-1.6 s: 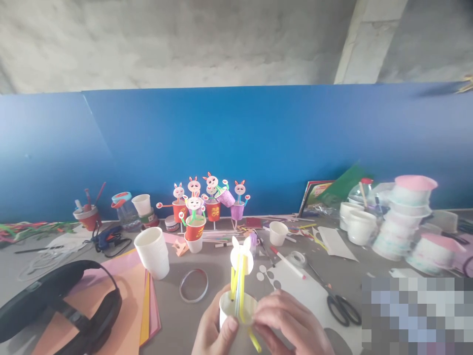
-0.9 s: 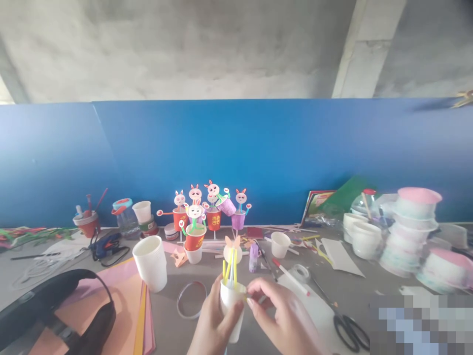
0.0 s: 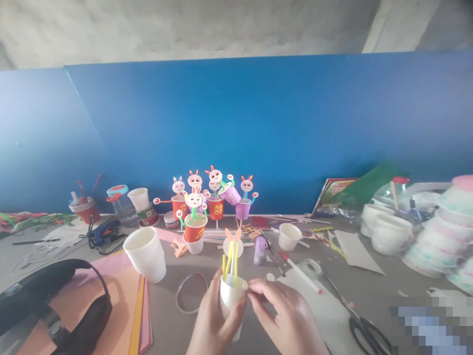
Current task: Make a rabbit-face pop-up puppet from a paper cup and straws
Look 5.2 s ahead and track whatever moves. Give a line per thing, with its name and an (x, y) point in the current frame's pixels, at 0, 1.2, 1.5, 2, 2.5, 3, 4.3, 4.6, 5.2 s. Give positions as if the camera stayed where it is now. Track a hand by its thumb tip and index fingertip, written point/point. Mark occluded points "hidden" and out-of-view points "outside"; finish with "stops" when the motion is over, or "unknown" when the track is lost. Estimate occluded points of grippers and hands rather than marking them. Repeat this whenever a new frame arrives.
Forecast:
white paper cup rabbit puppet with yellow straws: (233, 294) (236, 299) (236, 299) (237, 299) (238, 303) stops
left hand: (241, 294)/(233, 270) (248, 297)/(243, 280) (246, 298)/(240, 277) (247, 299)/(241, 278) (247, 300)/(248, 293) (250, 307)/(250, 290) (250, 304)/(250, 295) stops
right hand: (258, 290)/(250, 295) (263, 295)/(255, 302) (260, 297)/(256, 305) (264, 297)/(256, 304) (261, 295)/(260, 313) (264, 300)/(256, 310) (269, 304)/(263, 321) (264, 303)/(257, 308) (260, 301)/(256, 314)

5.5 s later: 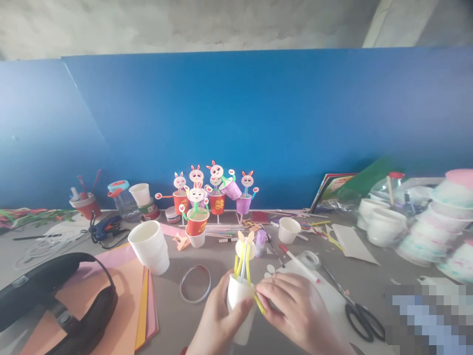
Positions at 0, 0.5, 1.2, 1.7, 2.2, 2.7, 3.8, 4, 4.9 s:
left hand: (252, 293)/(250, 280) (252, 291)/(250, 282) (253, 302)/(248, 274) (250, 302)/(242, 270) (248, 303)/(240, 269) (250, 305)/(245, 268) (236, 294)/(235, 264) (236, 292)/(235, 263) (249, 304)/(244, 271)
right hand: (264, 290)/(261, 303) (267, 291)/(259, 300) (266, 293)/(266, 305) (266, 295)/(266, 304) (268, 296)/(265, 301) (270, 298)/(266, 308) (274, 316)/(266, 325) (267, 298)/(271, 310) (264, 298)/(263, 307)

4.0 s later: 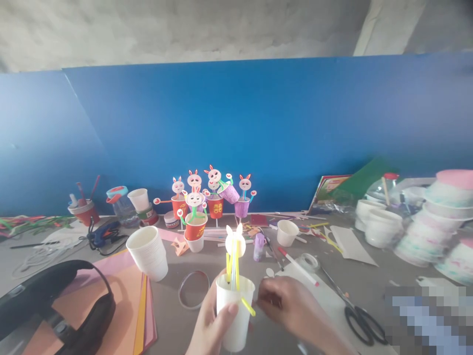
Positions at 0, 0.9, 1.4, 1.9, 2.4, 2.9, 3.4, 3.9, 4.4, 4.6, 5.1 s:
white paper cup rabbit puppet with yellow straws: (234, 298) (241, 298) (239, 302) (238, 306) stops
left hand: (234, 297)/(233, 267) (247, 308)/(242, 275) (243, 321)/(234, 271) (241, 325)/(234, 271) (242, 326)/(234, 271) (245, 334)/(236, 272) (244, 332)/(236, 271) stops
right hand: (266, 302)/(270, 315) (262, 302)/(261, 311) (261, 320)/(259, 331) (265, 328)/(261, 328) (261, 315)/(263, 316) (263, 314)/(262, 311) (262, 309)/(266, 304) (259, 324)/(260, 296) (257, 315)/(263, 297) (259, 310)/(264, 294) (258, 317)/(260, 293)

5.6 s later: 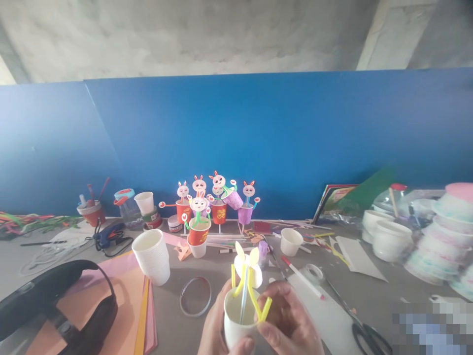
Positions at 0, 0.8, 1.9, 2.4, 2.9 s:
left hand: (245, 343)/(237, 280) (252, 344)/(247, 279) (243, 330)/(235, 285) (250, 334)/(246, 285) unknown
right hand: (261, 320)/(266, 302) (261, 335)/(258, 339) (256, 319)/(258, 332) (254, 329)/(258, 344) (250, 328)/(250, 339)

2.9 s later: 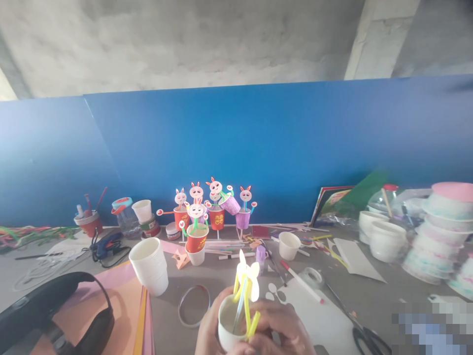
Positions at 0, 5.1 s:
white paper cup rabbit puppet with yellow straws: (236, 321) (242, 343)
right hand: (248, 335)/(248, 347) outside/(245, 350)

